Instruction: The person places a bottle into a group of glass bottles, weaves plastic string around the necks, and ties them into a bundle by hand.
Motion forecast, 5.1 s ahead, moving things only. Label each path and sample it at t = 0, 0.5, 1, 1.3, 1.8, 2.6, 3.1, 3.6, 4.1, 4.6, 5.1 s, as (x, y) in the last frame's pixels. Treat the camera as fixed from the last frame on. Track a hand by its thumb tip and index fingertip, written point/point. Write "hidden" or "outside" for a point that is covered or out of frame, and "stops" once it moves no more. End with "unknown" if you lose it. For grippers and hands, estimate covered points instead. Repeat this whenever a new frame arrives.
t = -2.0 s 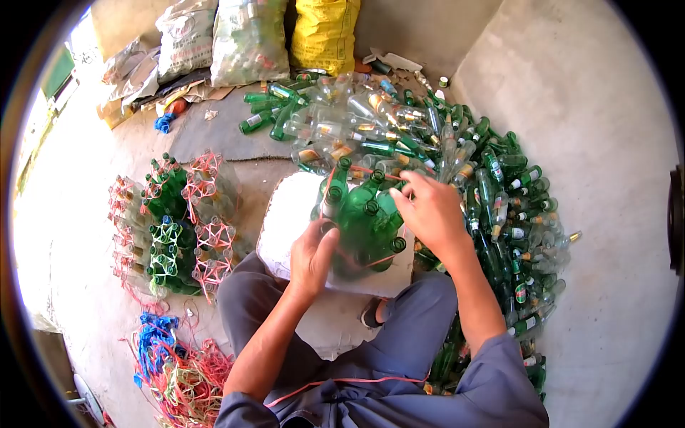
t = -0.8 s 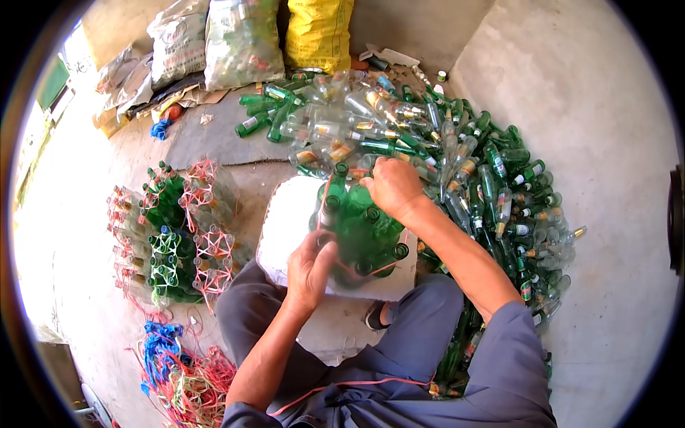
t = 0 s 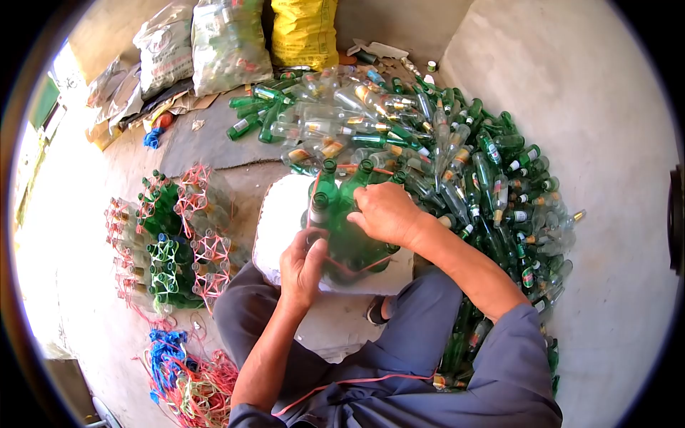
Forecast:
green glass bottle: hidden hidden hidden hidden hidden hidden (469, 280) (473, 286) (495, 264) (520, 215) (431, 222)
red plastic string: (355, 272) (355, 274) (350, 272) (353, 269) (345, 264) (338, 260) (306, 261) (363, 261) (362, 268) (356, 270) (352, 271)
left hand: (320, 239)/(324, 233) (319, 238)/(324, 234) (312, 240)/(321, 235) (308, 237)/(322, 235) (305, 234)/(320, 230) (315, 259)/(304, 227) (278, 263)/(254, 233) (297, 240)/(310, 234) (313, 240)/(322, 235) stops
right hand: (350, 221)/(366, 209) (354, 209)/(369, 198) (352, 213)/(365, 194) (422, 220)/(434, 204) (409, 341)/(409, 346) (461, 295)/(471, 289) (462, 287)/(470, 284) (463, 298)/(471, 298) (491, 276)/(498, 275) (587, 222)/(583, 207) (487, 203)/(486, 185)

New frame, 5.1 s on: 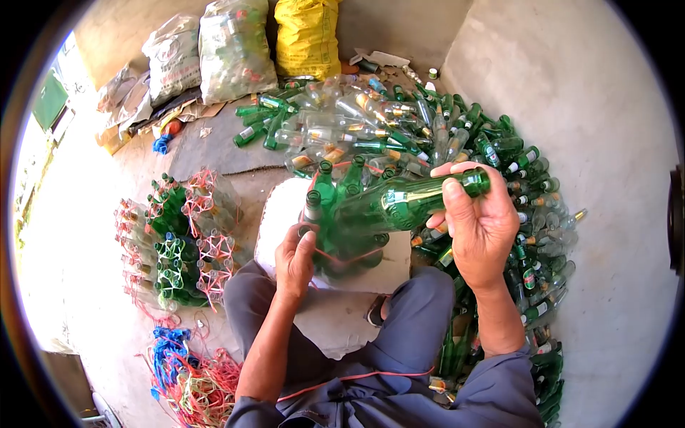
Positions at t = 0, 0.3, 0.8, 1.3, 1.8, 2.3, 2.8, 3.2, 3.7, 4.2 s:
green glass bottle: (401, 203) (370, 213) (354, 209) (341, 201) (336, 202) (337, 205) (343, 207) (350, 204) (344, 211) (346, 212)
right hand: (454, 184)/(453, 169) (401, 186)/(405, 177) (355, 188)/(361, 177) (325, 183)/(356, 169) (321, 179)/(351, 169) (321, 178)/(352, 175) (336, 181)/(360, 181) (347, 176)/(373, 179) (336, 188)/(364, 190) (340, 189)/(366, 191)

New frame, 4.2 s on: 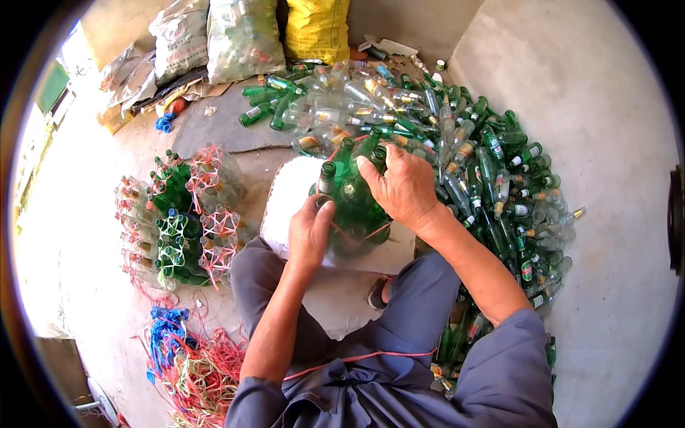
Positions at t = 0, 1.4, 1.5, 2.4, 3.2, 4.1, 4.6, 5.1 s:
green glass bottle: (360, 188) (350, 202) (351, 201) (360, 188) stops
left hand: (327, 201)/(329, 201) (329, 204)/(325, 199) (328, 206)/(325, 199) (325, 203)/(329, 202) (320, 205)/(322, 203) (341, 189)/(352, 184) (332, 188)/(349, 179) (330, 188)/(345, 181)
right hand: (361, 162)/(385, 166) (328, 185)/(345, 143) (324, 204)/(337, 157) (335, 261)/(334, 241) (330, 250)/(320, 265) (315, 260)/(316, 260) (312, 270)/(315, 265) (334, 262)/(339, 270)

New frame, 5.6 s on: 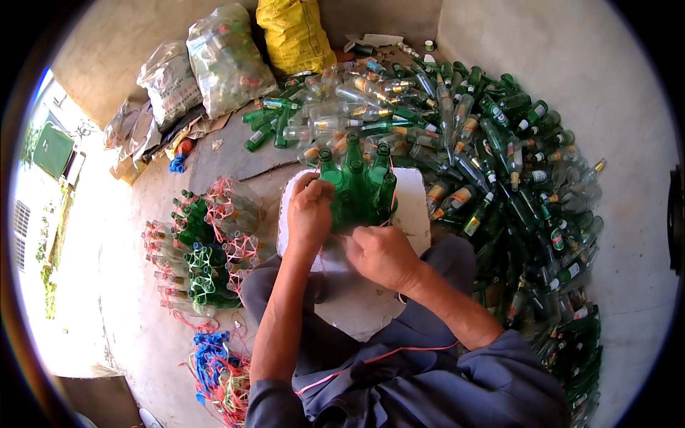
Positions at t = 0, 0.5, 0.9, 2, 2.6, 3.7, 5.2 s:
red plastic string: (369, 229) (374, 227) (375, 229) (383, 220) (371, 236) (359, 218) (383, 240)
left hand: (315, 201)/(329, 190) (316, 199)/(329, 191) (320, 201)/(330, 192) (370, 236)/(394, 210) (366, 225)/(373, 207) (341, 187)/(349, 185) (362, 227)/(370, 194)
right hand: (352, 242)/(361, 246) (370, 236)/(376, 241) (377, 240)/(377, 245) (358, 244)/(363, 256) (370, 247)/(373, 259) (370, 239)/(369, 249) (394, 254)/(398, 266)

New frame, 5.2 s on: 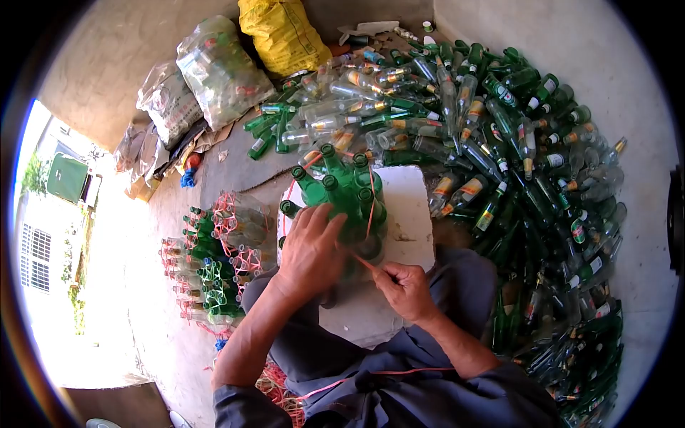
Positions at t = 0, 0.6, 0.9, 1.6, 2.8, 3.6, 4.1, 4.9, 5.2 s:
red plastic string: (362, 260) (381, 245) (403, 234) (445, 196) (358, 261) (363, 239) (367, 221) (370, 221) (353, 224)
left hand: (338, 248)/(341, 214) (339, 248)/(338, 235) (340, 249)/(337, 236) (340, 249)/(337, 238) (341, 248)/(337, 223) (338, 244)/(333, 223) (340, 243)/(336, 214) (338, 236)/(359, 197) (317, 231)/(325, 213)
right hand: (377, 273)/(383, 285) (413, 249)/(428, 254) (459, 223)/(475, 229) (517, 149)/(527, 165) (359, 277)/(373, 283) (361, 249)/(377, 257) (379, 217)/(391, 229) (360, 224)/(384, 236) (362, 226)/(389, 238)

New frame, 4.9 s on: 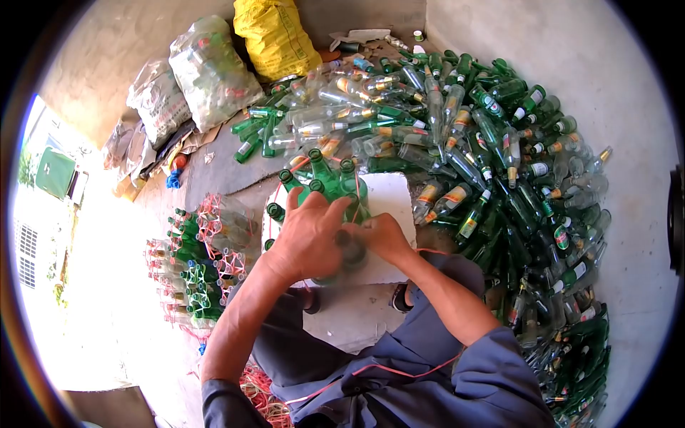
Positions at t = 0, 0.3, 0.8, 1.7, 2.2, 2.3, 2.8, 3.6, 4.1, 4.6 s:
red plastic string: (355, 226) (339, 229) (331, 223) (368, 219) (366, 216) (366, 214) (338, 199) (354, 192) (362, 190) (345, 191)
left hand: (324, 239)/(346, 202) (303, 234)/(312, 217) (291, 218)/(295, 211) (346, 252)/(356, 241) (345, 248)/(351, 241) (345, 248)/(350, 240) (350, 246)/(351, 239) (352, 220)/(349, 213) (352, 217)/(349, 208) (316, 197)/(311, 193)
right hand: (345, 229)/(369, 241) (348, 230)/(373, 243) (353, 229)/(365, 240) (373, 218)/(380, 223) (381, 213)/(393, 219) (381, 211)/(393, 216) (337, 182)/(349, 179) (352, 193)/(354, 198) (350, 194)/(365, 201) (347, 192)/(371, 204)

